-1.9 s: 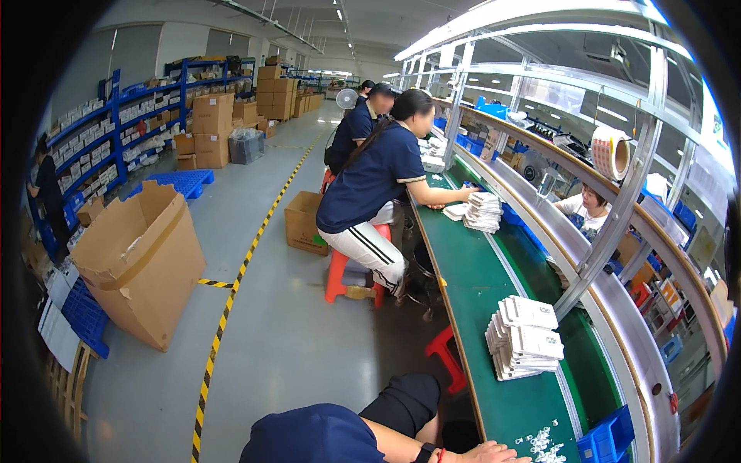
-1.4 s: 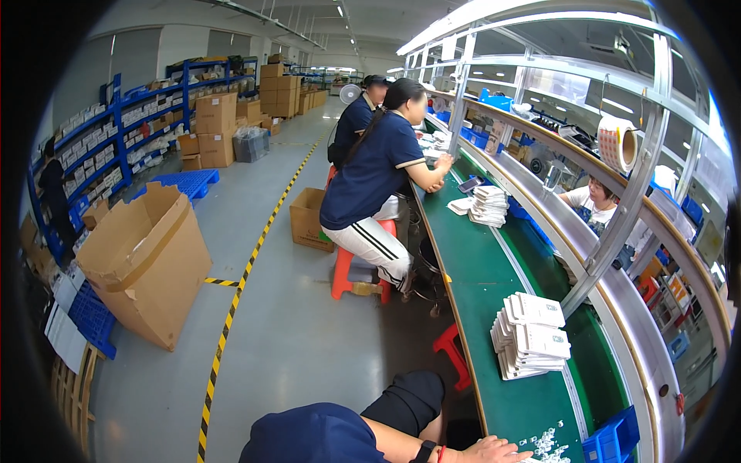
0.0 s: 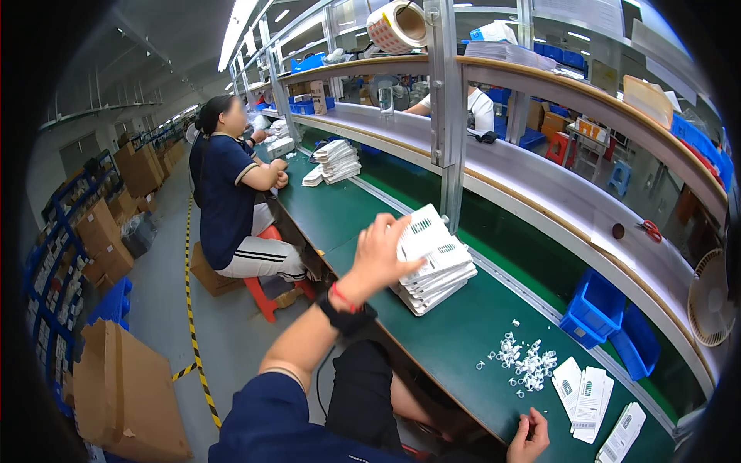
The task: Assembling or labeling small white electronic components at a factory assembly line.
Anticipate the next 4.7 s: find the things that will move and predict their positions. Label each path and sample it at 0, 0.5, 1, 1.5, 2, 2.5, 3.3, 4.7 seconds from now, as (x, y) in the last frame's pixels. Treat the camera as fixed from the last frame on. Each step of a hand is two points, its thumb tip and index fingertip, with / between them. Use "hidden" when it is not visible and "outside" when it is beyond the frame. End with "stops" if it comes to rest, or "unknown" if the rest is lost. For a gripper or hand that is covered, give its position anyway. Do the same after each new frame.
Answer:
flat white printed packaging box: (592, 403) (592, 403) (589, 390) (586, 396) (562, 353) (529, 364) stops
small white plastic hang hook: hidden hidden hidden (510, 322) (537, 311) (538, 323) (538, 343) (535, 345)
left hand: (424, 269)/(411, 226) (430, 270)/(431, 244) (520, 328)/(524, 319) (508, 324)/(510, 323) (535, 314)/(537, 309) (538, 343)/(546, 338) (538, 348)/(547, 340) (532, 348)/(536, 342)
right hand: (523, 422)/(535, 409) (531, 424)/(531, 425) (564, 394)/(585, 381) (580, 393)/(615, 376) (579, 343)/(608, 321) (540, 348)/(539, 342) (541, 351)/(541, 352) (540, 351)/(541, 353)

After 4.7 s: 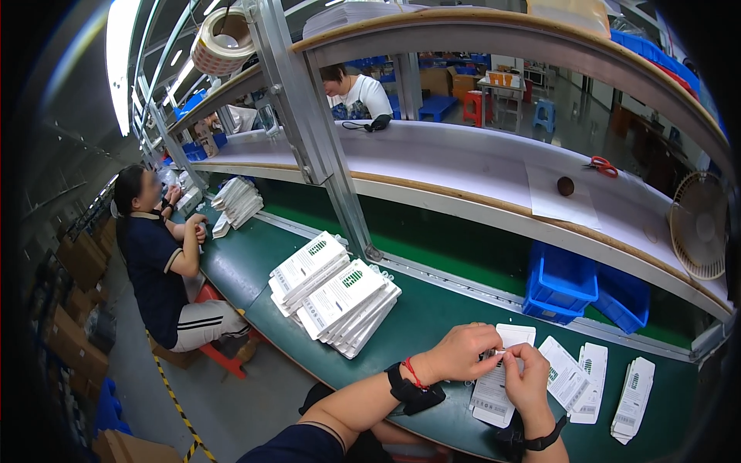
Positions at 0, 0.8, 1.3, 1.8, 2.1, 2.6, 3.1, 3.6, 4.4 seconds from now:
small white plastic hang hook: (499, 352) (499, 351) (499, 353) (509, 350) (508, 348) (509, 348) (504, 347) (503, 352) (498, 334)
left hand: (496, 358)/(498, 350) (497, 358)/(498, 351) (498, 358)/(500, 351) (504, 357)/(504, 351) (503, 359)/(503, 351) (503, 356)/(504, 350) (498, 353)/(500, 347) (499, 357)/(503, 351) (498, 340)/(500, 334)
right hand: (508, 356)/(510, 357) (507, 356)/(510, 358) (506, 356)/(510, 358) (518, 350)/(519, 357) (518, 346)/(519, 355) (518, 345)/(518, 354) (509, 352)/(512, 353) (510, 352)/(513, 357) (514, 353)/(520, 342)

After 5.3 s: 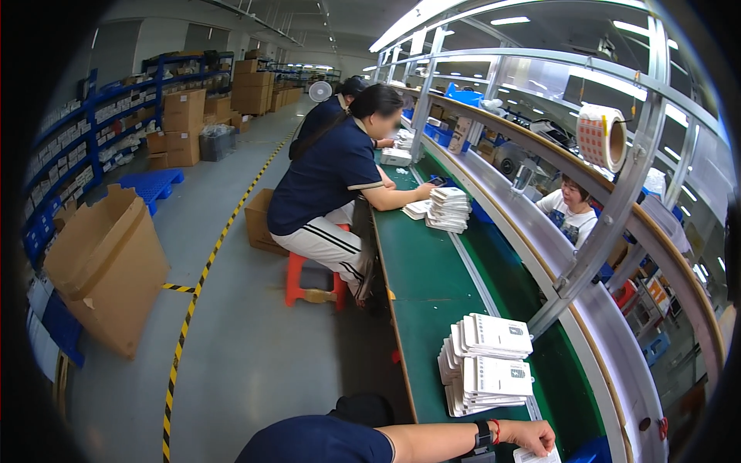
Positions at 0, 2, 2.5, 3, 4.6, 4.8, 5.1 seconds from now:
flat white printed packaging box: (537, 456) hidden hidden hidden hidden hidden outside
left hand: (543, 456)/(544, 455) outside outside outside outside outside outside

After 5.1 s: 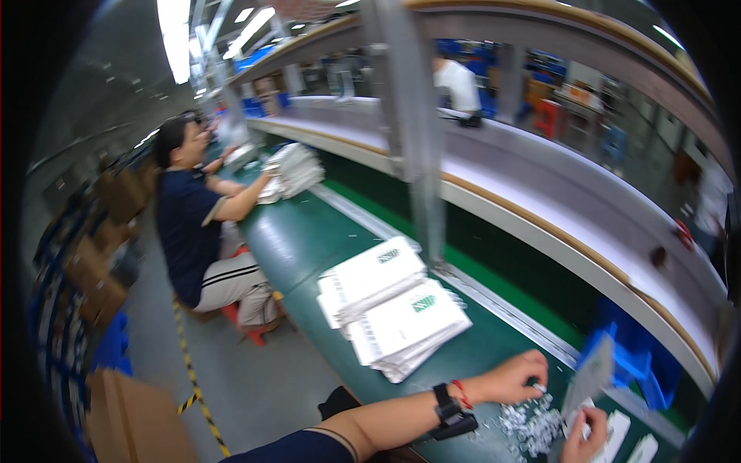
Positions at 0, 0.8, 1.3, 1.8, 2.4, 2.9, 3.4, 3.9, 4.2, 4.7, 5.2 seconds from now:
flat white printed packaging box: (588, 382) (556, 360) (583, 378) (566, 388) (562, 395) (566, 382) (600, 393) (599, 434) (573, 445) (564, 446) (553, 437)
left hand: (535, 397)/(537, 388) (537, 403)/(544, 395) (533, 388)/(534, 382) (531, 389)/(532, 382) (532, 396)/(536, 387) (533, 389)/(537, 372) (478, 430)/(473, 391) (486, 433)/(478, 390) (489, 450)/(492, 391) (484, 459)/(499, 394) (506, 448)/(525, 382)
right hand: (579, 417)/(582, 412) (544, 404)/(567, 381) (594, 413)/(593, 400) (572, 428)/(571, 412) (567, 434)/(569, 414) (564, 417)/(568, 412) (587, 428)/(594, 410) outside/(582, 456) outside/(576, 448) outside/(565, 456) (536, 462)/(557, 445)

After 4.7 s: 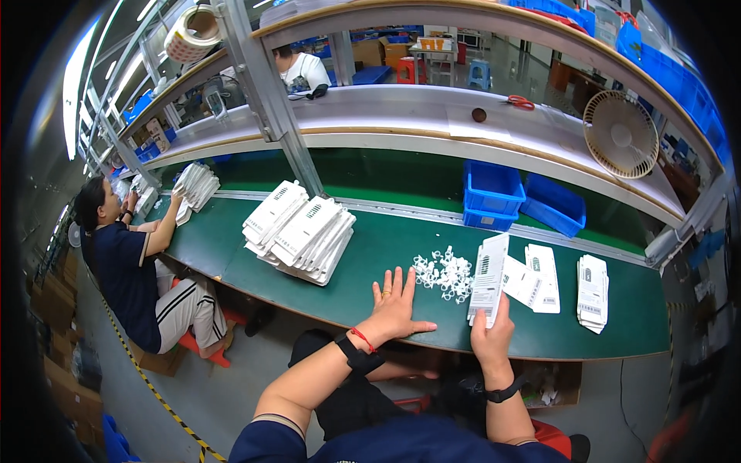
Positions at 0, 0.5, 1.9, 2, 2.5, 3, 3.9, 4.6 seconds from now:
flat white printed packaging box: (489, 279) (477, 280) (475, 279) (475, 279) (475, 277) (490, 265) (480, 225) (484, 226)
left hand: (434, 329)/(410, 269) (447, 312)/(427, 253) (457, 279)/(460, 251) (458, 275)/(460, 252) (454, 268)/(457, 259) (455, 263)/(456, 251) (453, 262)/(448, 261) (453, 253)/(453, 249)
right hand: (482, 312)/(496, 286) (478, 307)/(486, 286) (470, 306)/(489, 282) (470, 306)/(490, 283) (469, 308)/(480, 287) (486, 299)/(497, 276) (490, 253)/(493, 240) (492, 252)/(494, 241)

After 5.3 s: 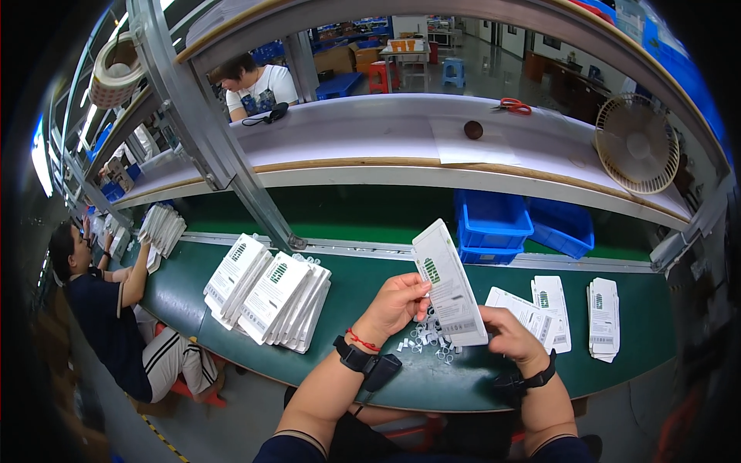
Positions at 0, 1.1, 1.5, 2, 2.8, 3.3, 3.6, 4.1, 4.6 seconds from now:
flat white printed packaging box: (449, 284) (451, 331) (454, 326) (457, 325) (484, 323) (489, 313) (486, 311) (450, 327) (439, 330)
small white plastic hang hook: (426, 294) (442, 308) (444, 308) (450, 310) (482, 298) hidden hidden hidden hidden
left hand: (428, 283)/(435, 288) (437, 307)/(449, 300) (442, 311)/(444, 304) (451, 320)/(454, 310) (478, 310)/(472, 306) (489, 295)/(482, 292) (479, 287)/(476, 286) (441, 287)/(439, 289) (426, 288)/(426, 288)
right hand: (490, 345)/(455, 313) (447, 320)/(443, 310) (449, 316)/(447, 311) (453, 315)/(453, 315) (487, 303)/(489, 309) (492, 284)/(494, 293) (494, 292)/(495, 259) (453, 316)/(446, 296) (441, 319)/(433, 298)

